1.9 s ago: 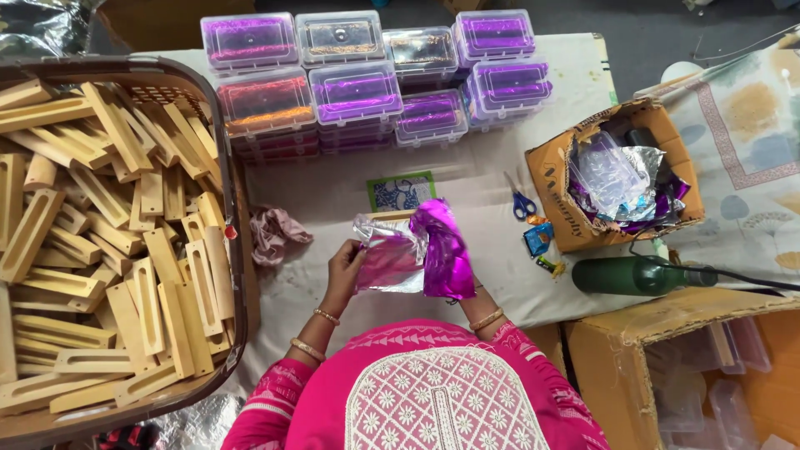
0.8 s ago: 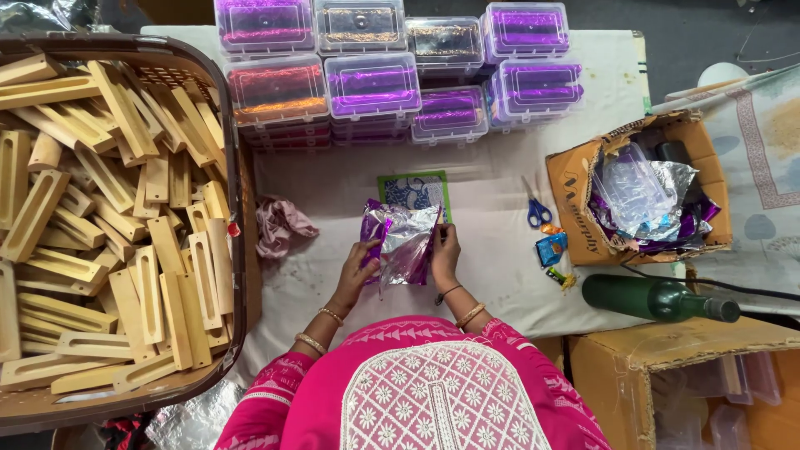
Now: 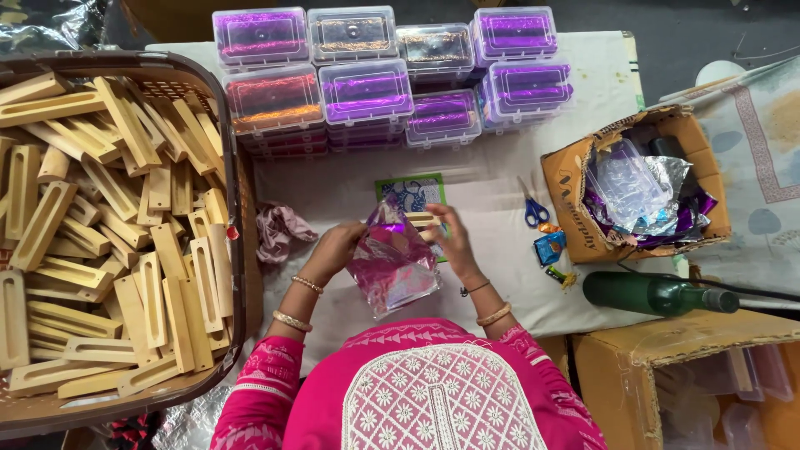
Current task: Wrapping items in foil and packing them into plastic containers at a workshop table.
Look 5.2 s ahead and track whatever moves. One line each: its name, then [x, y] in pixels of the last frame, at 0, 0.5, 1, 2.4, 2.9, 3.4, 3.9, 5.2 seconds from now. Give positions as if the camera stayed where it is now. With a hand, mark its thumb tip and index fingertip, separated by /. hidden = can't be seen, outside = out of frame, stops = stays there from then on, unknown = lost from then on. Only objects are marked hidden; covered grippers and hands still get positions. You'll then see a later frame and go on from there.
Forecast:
purple and silver foil sheet: [391, 259] [393, 260] [430, 251] [468, 289] [556, 236] [606, 159] [597, 141] [618, 191]
clear plastic container lid: [628, 180] [628, 180] [628, 180] [628, 180] [628, 180] [620, 189] [674, 179] [638, 191]
left hand: [356, 240]/[362, 235] [365, 236]/[380, 232] [396, 242]/[417, 230] [423, 263]/[442, 266] [519, 238]/[541, 219] [570, 171]/[587, 146] [566, 157]/[580, 132] [408, 281]/[416, 271]
right hand: [435, 221]/[435, 206] [419, 256]/[438, 217] [439, 265]/[435, 231] [510, 277]/[513, 258] [590, 237]/[608, 222] [620, 201]/[649, 207] [679, 216]/[691, 219] [611, 216]/[645, 213]

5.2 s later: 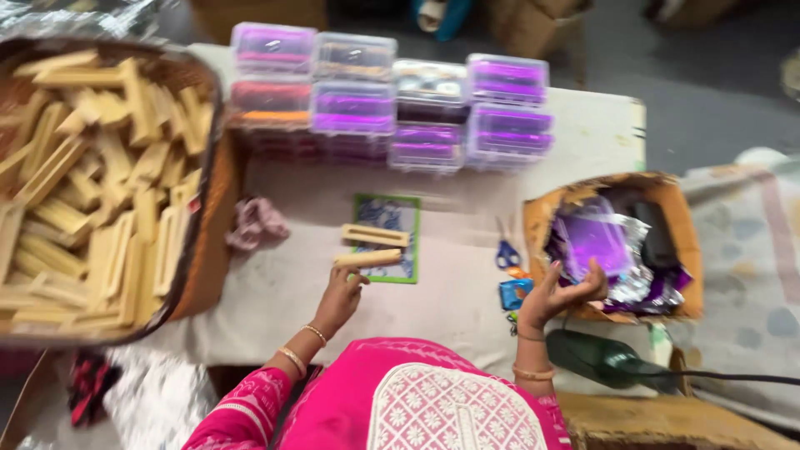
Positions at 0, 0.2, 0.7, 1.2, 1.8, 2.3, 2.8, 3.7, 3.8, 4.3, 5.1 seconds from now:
clear plastic container lid: [594, 241] [578, 239] stops
slotted wooden handle half: [375, 235] [375, 235] [375, 235] [375, 235] [375, 235] [375, 235] [375, 235] [355, 237] [351, 237] [331, 264] [354, 299]
slotted wooden handle half: [368, 259] [368, 259] [368, 259] [368, 259] [376, 255] [358, 290] [358, 265] [320, 268] [311, 269] [260, 279] [192, 253]
pink cloth rag: [256, 225] [256, 225] [256, 215] [374, 292] [413, 272] [390, 276] [410, 281] [379, 229] [377, 236] [365, 256] [386, 306]
left hand: [357, 291]/[366, 282] [315, 286]/[320, 273] [262, 235]/[261, 225] [354, 308]/[361, 293] [348, 271]/[352, 263] [350, 287]/[361, 288] [345, 277]/[351, 267] [327, 271]/[330, 259] [327, 265]/[329, 253] [317, 260]/[321, 257] [344, 289]/[348, 288]
right hand: [560, 262]/[595, 265] [468, 273]/[482, 262] [415, 301]/[413, 295] [367, 290]/[368, 277] [407, 278]/[412, 271] [375, 298]/[375, 283] [405, 280]/[406, 268] [375, 245]/[370, 234] [370, 249]/[363, 239] [366, 271]/[358, 258] [367, 282]/[371, 287]

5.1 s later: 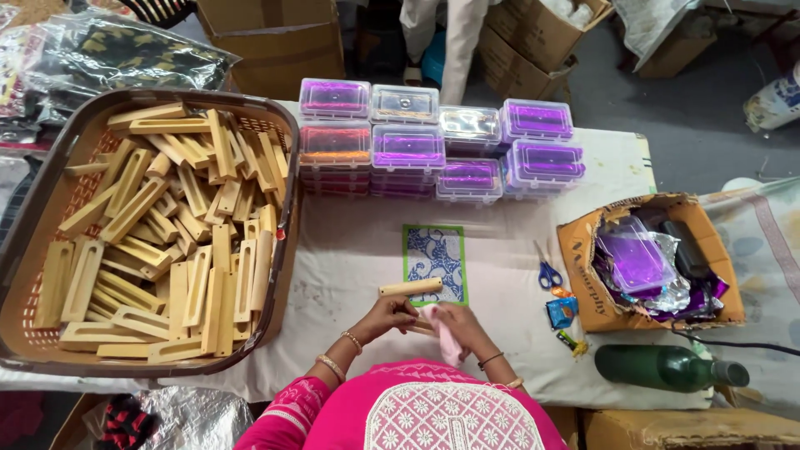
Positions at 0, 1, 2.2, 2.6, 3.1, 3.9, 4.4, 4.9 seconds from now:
slotted wooden handle half: [422, 325] [430, 285] [379, 244] [380, 240] [373, 258] stops
slotted wooden handle half: [410, 288] [410, 288] [382, 245] [382, 241] [375, 262] stops
pink cloth rag: [445, 333] [479, 338] [478, 338] [478, 337] [475, 334] [307, 252] [314, 254] [314, 254]
left hand: [412, 316]/[414, 315] [418, 317]/[421, 289] [374, 258]/[368, 243] [376, 267]/[364, 241] [416, 325]/[416, 316] [319, 279]/[313, 261] [438, 260]/[443, 253] [597, 320]/[619, 305]
right hand: [435, 308]/[436, 313] [493, 320]/[497, 322] [491, 322]/[496, 326] [493, 320]/[497, 325] [491, 317]/[493, 324] [517, 322]/[515, 316] [633, 310]/[648, 306] [611, 304]/[613, 307]

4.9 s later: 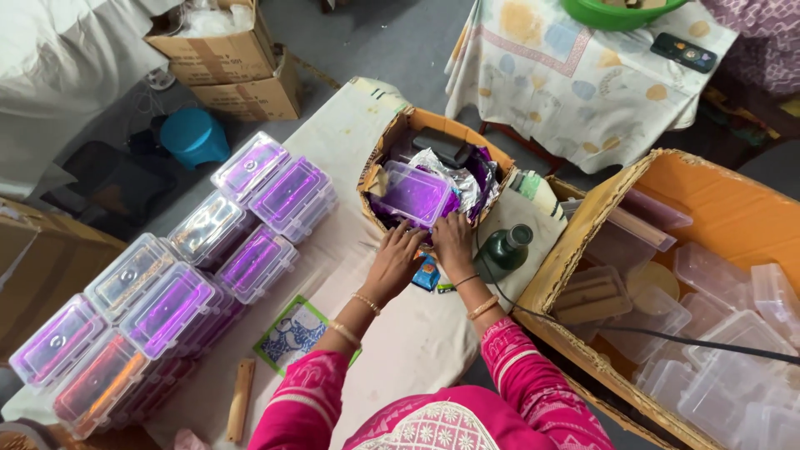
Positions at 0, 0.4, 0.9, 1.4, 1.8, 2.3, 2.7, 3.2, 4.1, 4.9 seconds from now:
slotted wooden handle half: [240, 400] [240, 400] [240, 400] [240, 400] [240, 400] [240, 400] [240, 400] [240, 400] [240, 400] [276, 340]
slotted wooden handle half: [244, 401] [244, 401] [244, 401] [244, 401] [244, 401] [244, 401] [244, 401] [244, 401] [244, 401] [279, 344]
blue and silver foil sheet: hidden hidden [441, 225] [429, 249] [371, 328] [332, 373] [316, 375] [308, 348] [302, 352] [321, 355]
left hand: [425, 258]/[425, 233] [433, 244]/[434, 225] [427, 250]/[436, 227] [403, 278]/[417, 262] [361, 332]/[359, 321] [318, 353]/[317, 347] [296, 376]/[292, 377] [307, 376]/[304, 362] [278, 379]/[269, 371] [292, 353]/[278, 338]
right hand: [435, 226]/[438, 226] [434, 237]/[439, 228] [435, 246]/[437, 244] [414, 286]/[415, 280] [370, 306]/[369, 305] [343, 320]/[333, 334] [324, 341]/[320, 326] [311, 323]/[315, 302] [313, 358]/[291, 330] [326, 353]/[309, 321]

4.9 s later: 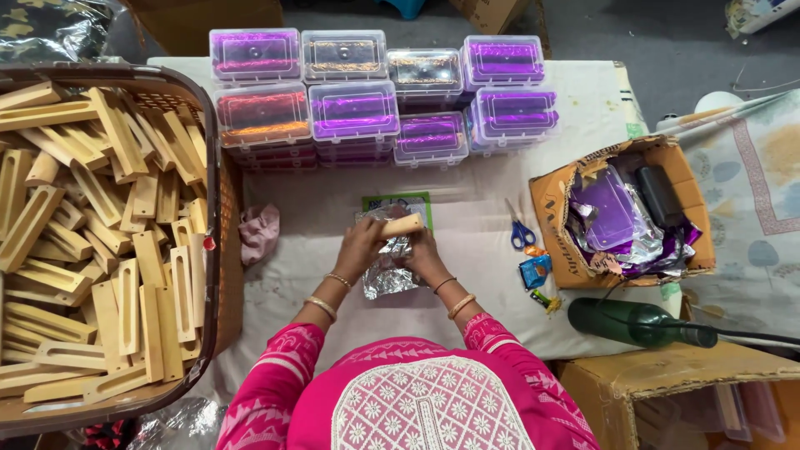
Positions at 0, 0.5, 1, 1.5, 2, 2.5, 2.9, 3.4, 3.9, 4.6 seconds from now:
slotted wooden handle half: [396, 226] [402, 236] [395, 238] [395, 238] [396, 240] [378, 242] hidden hidden hidden hidden
slotted wooden handle half: [398, 231] [402, 241] [395, 244] [395, 245] [396, 246] [378, 247] hidden hidden hidden hidden
left hand: [386, 243]/[385, 222] [389, 247]/[395, 229] [371, 250]/[371, 233] [371, 250]/[370, 235] [369, 250]/[370, 237] [367, 249]/[367, 235] [371, 245]/[371, 229] [363, 254]/[369, 250] [374, 249]/[374, 234] [375, 251]/[374, 236]
right hand: [396, 262]/[405, 227] [411, 244]/[416, 220] [412, 246]/[413, 229] [412, 246]/[416, 231] [414, 227]/[414, 219] [426, 250]/[406, 241] [415, 254]/[408, 240] [426, 249]/[414, 242] [427, 251]/[416, 242] [421, 248]/[421, 239]

